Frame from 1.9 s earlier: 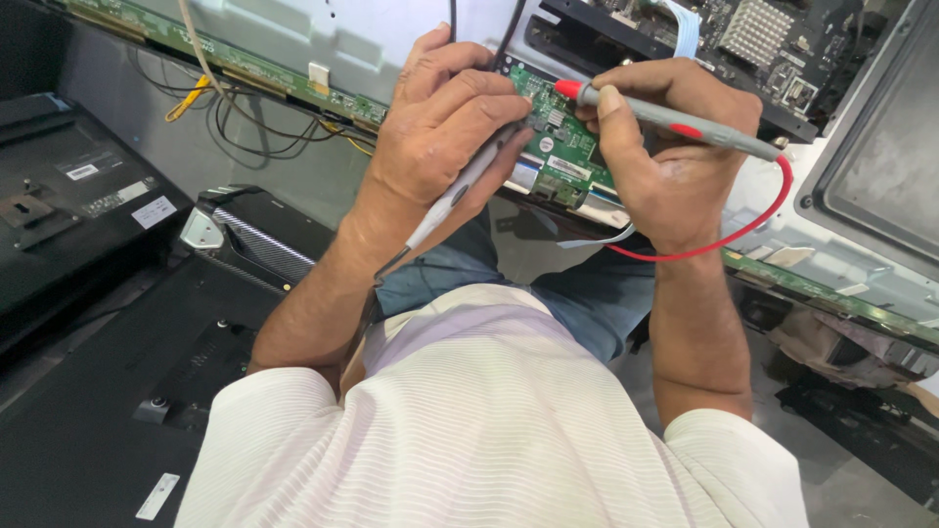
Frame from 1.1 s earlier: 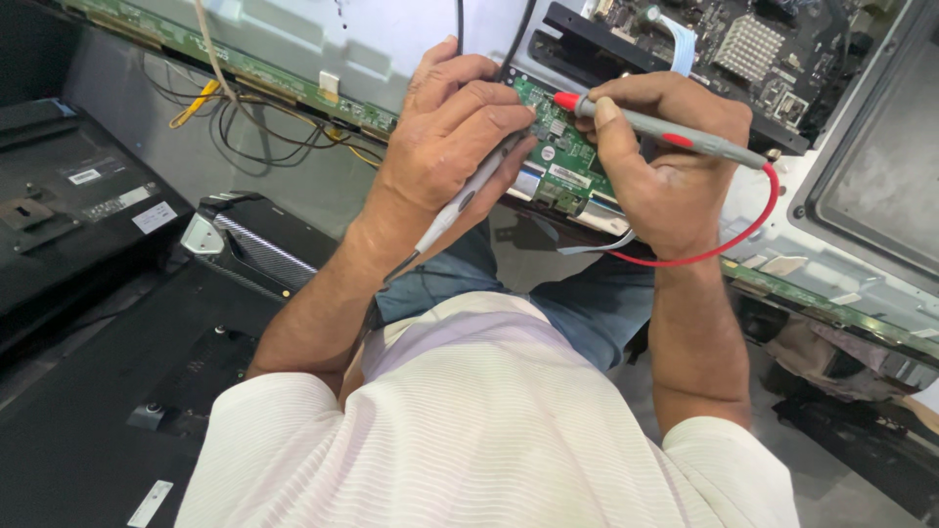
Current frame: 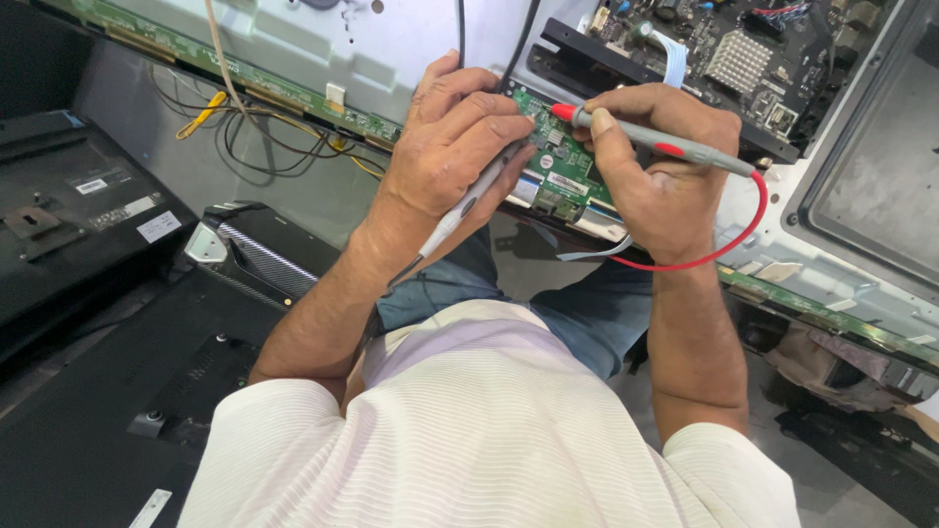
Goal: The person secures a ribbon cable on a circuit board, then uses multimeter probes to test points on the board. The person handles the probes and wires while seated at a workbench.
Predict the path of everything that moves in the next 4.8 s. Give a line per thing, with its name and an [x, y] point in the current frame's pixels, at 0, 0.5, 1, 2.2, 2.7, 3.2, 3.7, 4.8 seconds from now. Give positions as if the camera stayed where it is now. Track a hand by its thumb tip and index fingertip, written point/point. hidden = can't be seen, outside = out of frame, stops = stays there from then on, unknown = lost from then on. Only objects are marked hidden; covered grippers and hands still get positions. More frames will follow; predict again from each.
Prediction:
red and grey multimeter probe: [654, 141] [654, 141] [669, 149] [672, 146] [668, 145] [670, 145] [665, 155] [646, 165]
black and grey multimeter probe: [471, 197] [465, 197] [460, 198] [468, 202] [470, 199] [467, 201] [457, 162] [444, 134]
left hand: [525, 155]/[530, 129] [525, 151]/[527, 125] [526, 160]/[523, 134] [529, 165]/[533, 134] [531, 164]/[531, 136] [529, 162]/[529, 135] [516, 146]/[517, 125] [508, 143]/[512, 120]
right hand: [601, 107]/[592, 116] [603, 111]/[595, 110] [610, 115]/[605, 128] [612, 114]/[603, 127] [611, 115]/[603, 124] [612, 116]/[603, 130] [607, 123]/[601, 135] [589, 132]/[594, 136]

